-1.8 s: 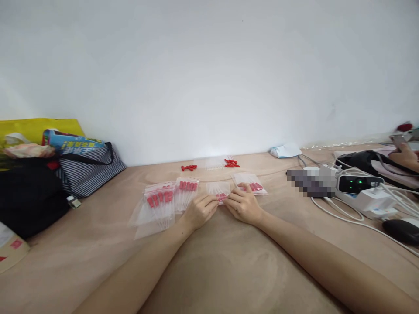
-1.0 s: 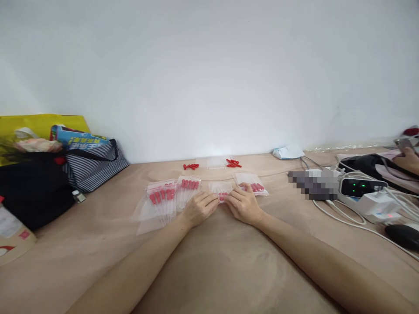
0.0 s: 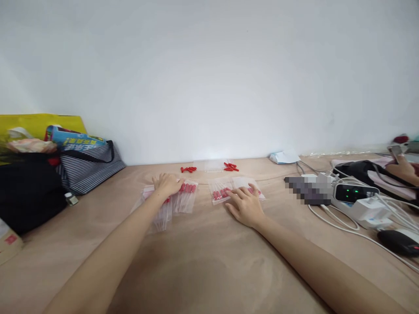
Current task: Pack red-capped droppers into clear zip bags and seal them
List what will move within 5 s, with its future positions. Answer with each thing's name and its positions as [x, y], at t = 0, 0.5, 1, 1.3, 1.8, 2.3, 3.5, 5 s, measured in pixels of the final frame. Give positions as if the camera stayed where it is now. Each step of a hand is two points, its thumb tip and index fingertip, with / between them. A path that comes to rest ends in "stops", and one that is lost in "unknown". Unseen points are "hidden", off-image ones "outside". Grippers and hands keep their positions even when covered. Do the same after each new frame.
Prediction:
clear zip bag of red-capped droppers: [186, 196] [189, 192] [201, 181] [204, 174] [207, 198] [205, 198] [200, 197] [204, 198]
left hand: [184, 180]/[177, 184] [186, 176]/[184, 178] [195, 163]/[191, 171] [203, 177]/[194, 171] [210, 210]/[211, 213] [196, 215]/[198, 219] [208, 210]/[210, 211] [194, 213]/[200, 211]
right hand: [229, 203]/[227, 193] [229, 205]/[227, 204] [212, 184]/[217, 175] [210, 179]/[213, 178] [223, 211]/[219, 206] [222, 206]/[222, 210] [214, 207]/[216, 209] [217, 205]/[217, 208]

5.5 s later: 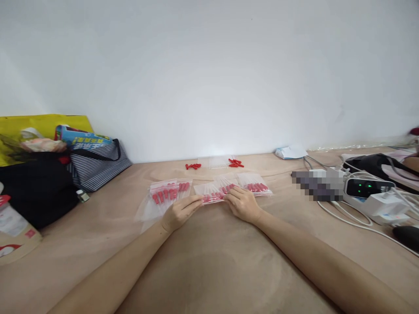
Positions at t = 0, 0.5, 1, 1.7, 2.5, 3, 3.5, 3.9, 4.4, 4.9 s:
clear zip bag of red-capped droppers: [209, 194] [208, 193] [208, 193] [206, 191] [206, 192] [204, 188] stops
clear zip bag of red-capped droppers: [162, 206] [162, 206] [162, 206] [162, 206] [162, 206] [162, 206] [162, 206] [161, 206] [162, 207] [213, 175]
left hand: [199, 206]/[206, 203] [199, 206]/[206, 205] [204, 206]/[209, 206] [213, 205]/[217, 205] [208, 203]/[201, 206] [201, 197]/[208, 192] [168, 184]/[159, 181] [168, 195]/[157, 188] [171, 188]/[170, 186] [215, 170]/[209, 170]
right hand: [227, 198]/[225, 201] [224, 200]/[223, 201] [222, 201]/[221, 202] [219, 203]/[219, 204] [224, 197]/[224, 201] [224, 204]/[224, 198] [229, 209]/[225, 206] [252, 199]/[248, 188] [258, 193]/[249, 184] [220, 186]/[218, 179]

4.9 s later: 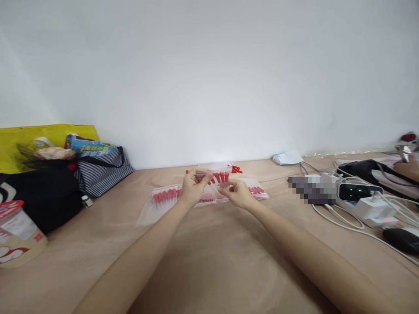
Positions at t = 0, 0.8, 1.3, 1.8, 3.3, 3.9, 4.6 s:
clear zip bag of red-capped droppers: [212, 181] [223, 200] [222, 199] [223, 199] [224, 197] stops
left hand: [214, 176]/[208, 176] [213, 213]/[215, 215] [213, 212]/[214, 216] [211, 210]/[212, 214] [228, 209]/[230, 211] [226, 209]/[226, 210] [216, 207]/[216, 210]
right hand: [219, 192]/[217, 185] [236, 211]/[235, 214] [236, 210]/[238, 213] [239, 208]/[238, 213] [233, 208]/[235, 211] [234, 208]/[235, 211] [240, 204]/[239, 207]

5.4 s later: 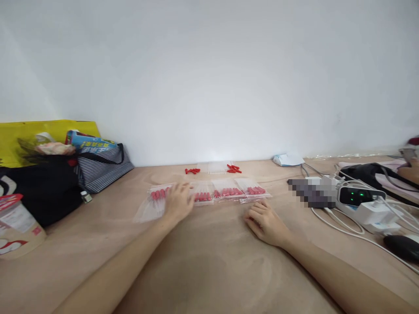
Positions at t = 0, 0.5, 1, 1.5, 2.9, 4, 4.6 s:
clear zip bag of red-capped droppers: [152, 203] [153, 202] [161, 190] [199, 179] [215, 211] [221, 210] [222, 207]
left hand: [194, 193]/[193, 189] [163, 193]/[152, 189] [163, 176]/[160, 174] [203, 181]/[202, 181] [206, 225]/[206, 230] [209, 220]/[210, 225] [225, 220]/[228, 223]
right hand: [248, 218]/[248, 224] [247, 217]/[247, 222] [249, 215]/[249, 218] [243, 210]/[242, 212] [230, 223]/[230, 225] [236, 219]/[239, 224] [231, 219]/[235, 222]

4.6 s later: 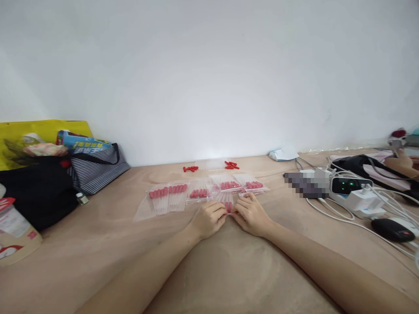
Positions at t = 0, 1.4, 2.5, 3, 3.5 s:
clear zip bag of red-capped droppers: [223, 201] [213, 214] [203, 185] stops
clear zip bag of red-capped droppers: [156, 201] [156, 201] [156, 201] [149, 202] [142, 203]
left hand: [226, 214]/[228, 217] [206, 205]/[203, 203] [170, 186]/[169, 188] unknown
right hand: [231, 213]/[235, 216] [233, 221]/[235, 225] [236, 218]/[232, 222] stops

